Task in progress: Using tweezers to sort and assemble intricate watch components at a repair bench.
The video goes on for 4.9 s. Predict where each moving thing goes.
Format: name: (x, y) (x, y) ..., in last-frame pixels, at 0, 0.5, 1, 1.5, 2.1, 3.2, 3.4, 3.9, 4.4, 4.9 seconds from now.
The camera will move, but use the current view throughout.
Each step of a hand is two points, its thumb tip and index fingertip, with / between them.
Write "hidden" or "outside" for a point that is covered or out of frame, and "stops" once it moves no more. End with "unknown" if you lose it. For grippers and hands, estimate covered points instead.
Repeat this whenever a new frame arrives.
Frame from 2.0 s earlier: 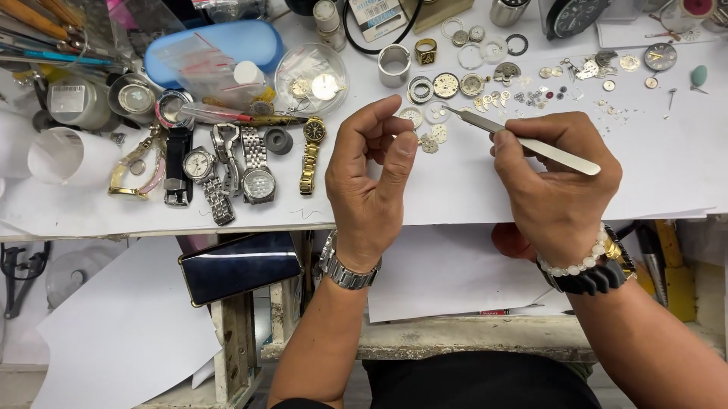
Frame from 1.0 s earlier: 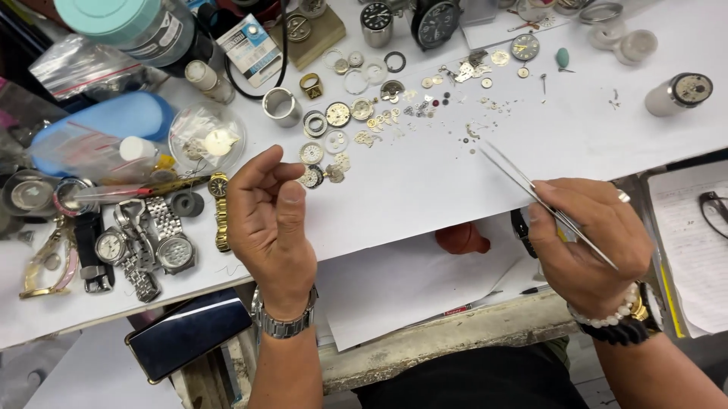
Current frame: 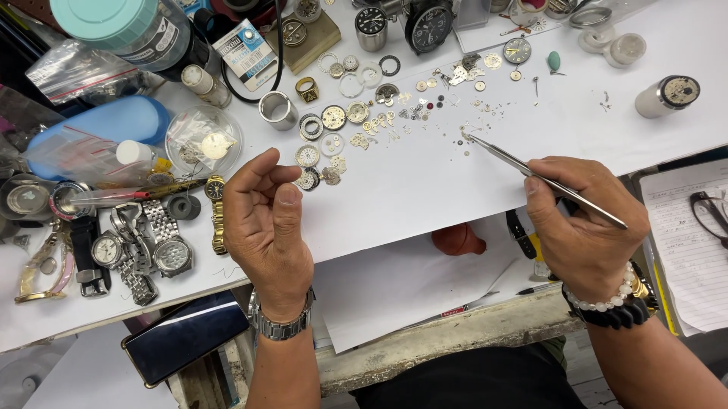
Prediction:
steel tweezers: (546, 182) (584, 126) (572, 99) (589, 149) (547, 162) (427, 205) (392, 202) (374, 202) (546, 181) (541, 177)
right hand: (536, 175)/(538, 165) (570, 112)/(572, 105) (558, 91)/(557, 79) (576, 136)/(582, 126) (538, 153)/(539, 150) (423, 200)/(415, 199) (389, 195)/(379, 198) (370, 197)/(358, 198) (541, 169)/(541, 168) (539, 168)/(535, 169)

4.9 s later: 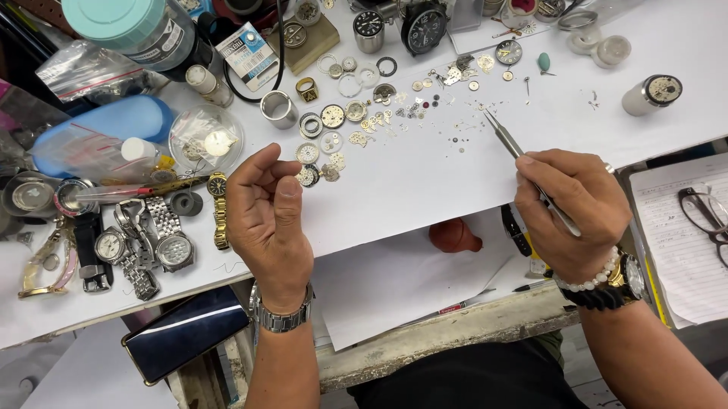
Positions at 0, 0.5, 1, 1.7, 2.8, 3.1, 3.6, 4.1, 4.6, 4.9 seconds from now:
steel tweezers: (531, 173) (460, 200) (390, 205) (531, 170) (386, 164) (433, 169) (553, 183) (551, 164) (545, 192) (535, 191)
right hand: (529, 164)/(525, 164) (456, 198)/(449, 194) (383, 199)/(376, 196) (520, 165)/(525, 158) (376, 160)/(373, 154) (419, 160)/(418, 152) (541, 175)/(545, 169) (540, 158)/(546, 147) (533, 184)/(535, 178) (517, 177)/(522, 178)

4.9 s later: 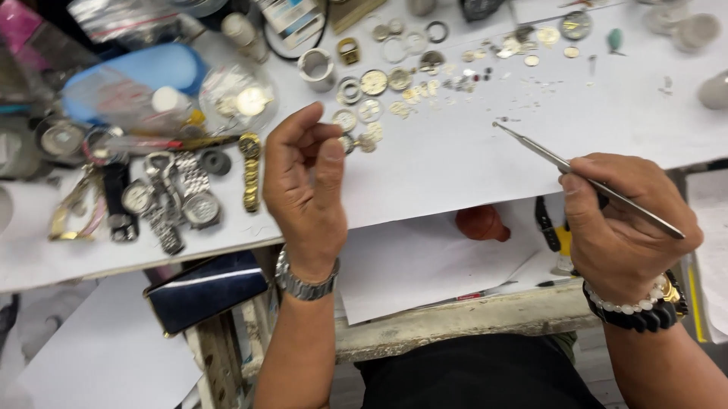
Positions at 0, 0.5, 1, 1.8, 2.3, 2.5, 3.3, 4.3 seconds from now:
steel tweezers: (590, 181) (437, 138) (528, 160) (622, 120) (616, 128) (596, 138) (618, 137) (612, 157)
left hand: (333, 146)/(316, 112) (299, 164)/(304, 146) (440, 334)/(430, 329) (357, 160)/(342, 148) (352, 156)/(336, 142) (354, 158)/(338, 144) (357, 157)/(340, 143) (362, 159)/(343, 145)
right hand: (571, 164)/(578, 165) (428, 133)/(422, 124) (514, 151)/(520, 142) (604, 112)/(614, 103) (601, 114)/(607, 110) (576, 126)/(584, 121) (602, 128)/(623, 113) (596, 146)/(598, 145)

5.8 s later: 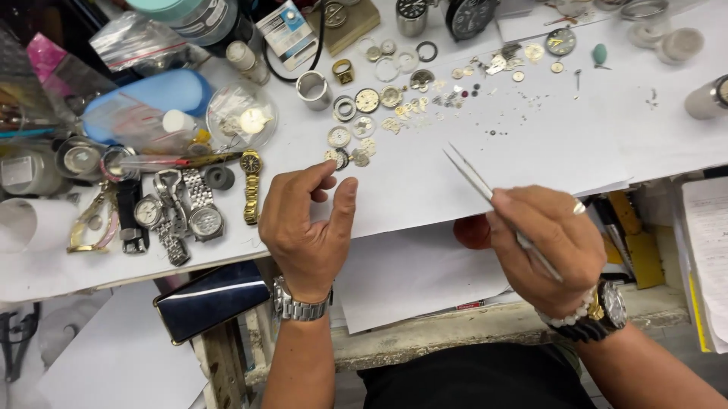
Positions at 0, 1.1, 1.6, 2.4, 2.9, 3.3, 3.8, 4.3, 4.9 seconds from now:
steel tweezers: (504, 214) (551, 169) (543, 194) (547, 173) (597, 158) (618, 171) (598, 168) (545, 123) (547, 117)
right hand: (494, 212)/(498, 199) (540, 160)/(544, 157) (540, 192)/(543, 181) (533, 174)/(527, 168) (596, 157)/(585, 175) (583, 167)/(604, 151) (570, 160)/(584, 151) (515, 116)/(525, 108) (524, 112)/(537, 97)

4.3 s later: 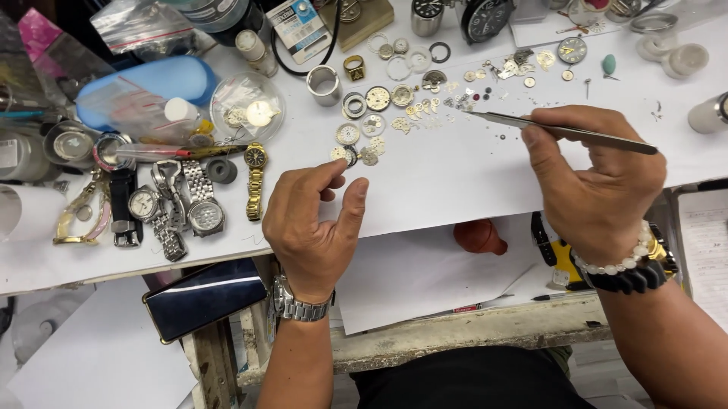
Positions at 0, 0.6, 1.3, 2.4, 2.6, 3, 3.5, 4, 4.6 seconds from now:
steel tweezers: (562, 131) (566, 125) (637, 181) (585, 185) (551, 181) (559, 182) (611, 176) (597, 176) (591, 179)
right hand: (532, 123)/(543, 115) (542, 119)/(557, 105) (627, 168)/(636, 162) (580, 181)/(574, 176) (547, 178)/(541, 169) (548, 171)/(550, 166) (605, 161)/(606, 159) (594, 164)/(590, 164) (579, 166)/(581, 164)

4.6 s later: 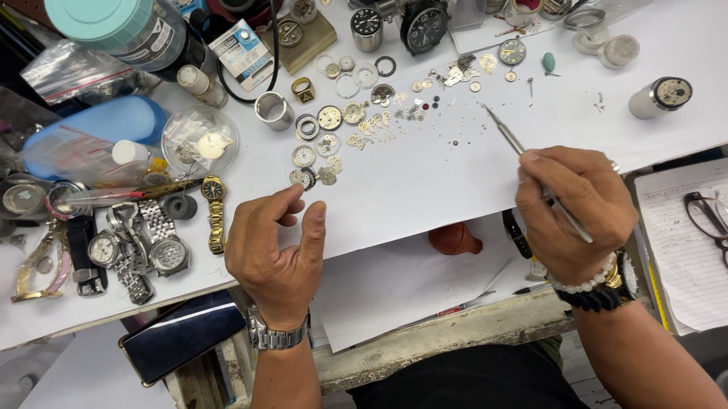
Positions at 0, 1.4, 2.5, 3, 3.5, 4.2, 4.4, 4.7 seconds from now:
steel tweezers: (538, 174) (526, 177) (524, 175) (510, 174) (560, 176) (541, 181) (569, 151) (563, 141)
right hand: (527, 162)/(527, 160) (519, 164)/(517, 164) (513, 166)/(515, 162) (499, 160)/(499, 160) (544, 164)/(551, 161) (533, 166)/(533, 164) (555, 138)/(557, 134) (551, 124)/(550, 122)

